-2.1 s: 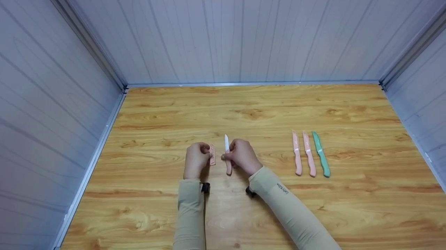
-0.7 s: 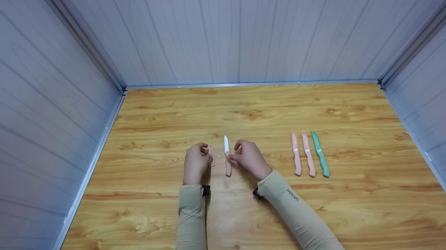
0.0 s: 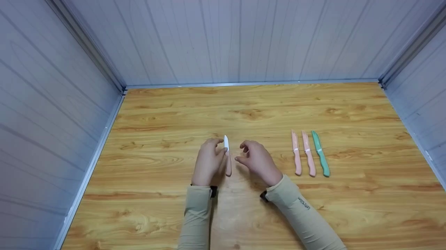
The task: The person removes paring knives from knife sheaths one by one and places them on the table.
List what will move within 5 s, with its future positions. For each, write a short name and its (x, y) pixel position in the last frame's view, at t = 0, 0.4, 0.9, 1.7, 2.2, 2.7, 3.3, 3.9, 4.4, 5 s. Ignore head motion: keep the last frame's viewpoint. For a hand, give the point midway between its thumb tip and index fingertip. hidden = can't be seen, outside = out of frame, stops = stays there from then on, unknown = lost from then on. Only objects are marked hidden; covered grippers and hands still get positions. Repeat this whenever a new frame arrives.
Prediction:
left hand: (223, 143) (232, 145) (241, 144) (264, 148) (277, 151) (285, 149) (292, 146) stops
right hand: (236, 152) (241, 151) (249, 153) (268, 158) (279, 162) (285, 166) (289, 166) (290, 163) (286, 156) (290, 158)

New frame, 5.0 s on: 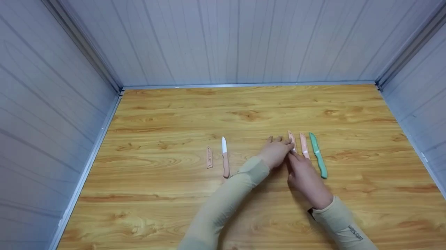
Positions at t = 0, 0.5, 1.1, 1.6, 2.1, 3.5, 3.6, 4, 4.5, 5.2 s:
pink-handled paring knife with white blade: (294, 152) (295, 153) (294, 154) (287, 148) (284, 145) (265, 142) stops
pink knife sheath: (292, 140) (291, 140) (283, 134) (276, 129) (270, 125) (255, 141) (256, 141) (256, 142) (258, 143) (260, 144)
left hand: (288, 147) (291, 150) (290, 148) (282, 143) (280, 141) (260, 142) stops
right hand: (287, 160) (288, 165) (287, 160) (289, 159) (290, 158) (272, 158) (271, 157) (268, 150) (268, 143) (270, 140)

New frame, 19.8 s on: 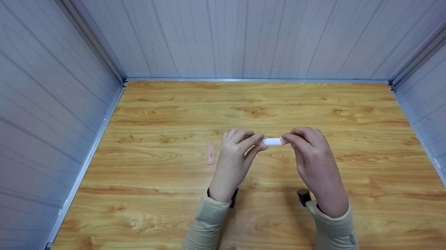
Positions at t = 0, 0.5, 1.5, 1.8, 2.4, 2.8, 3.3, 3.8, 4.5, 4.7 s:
pink-handled paring knife with white blade: (282, 141) (282, 141) (284, 141) (284, 140) (290, 138) (292, 138) (287, 137) (285, 136) (278, 136) (278, 135)
pink knife sheath: (261, 142) (260, 142) (258, 142) (258, 142) (251, 140) (250, 140) (248, 138) (245, 140) (242, 143) (246, 145)
left hand: (264, 141) (263, 142) (262, 142) (261, 141) (253, 137) (252, 136) (250, 135) (246, 139) (249, 142) (254, 143)
right hand: (284, 139) (285, 139) (287, 138) (288, 138) (292, 136) (294, 135) (289, 135) (283, 138) (274, 136) (274, 136)

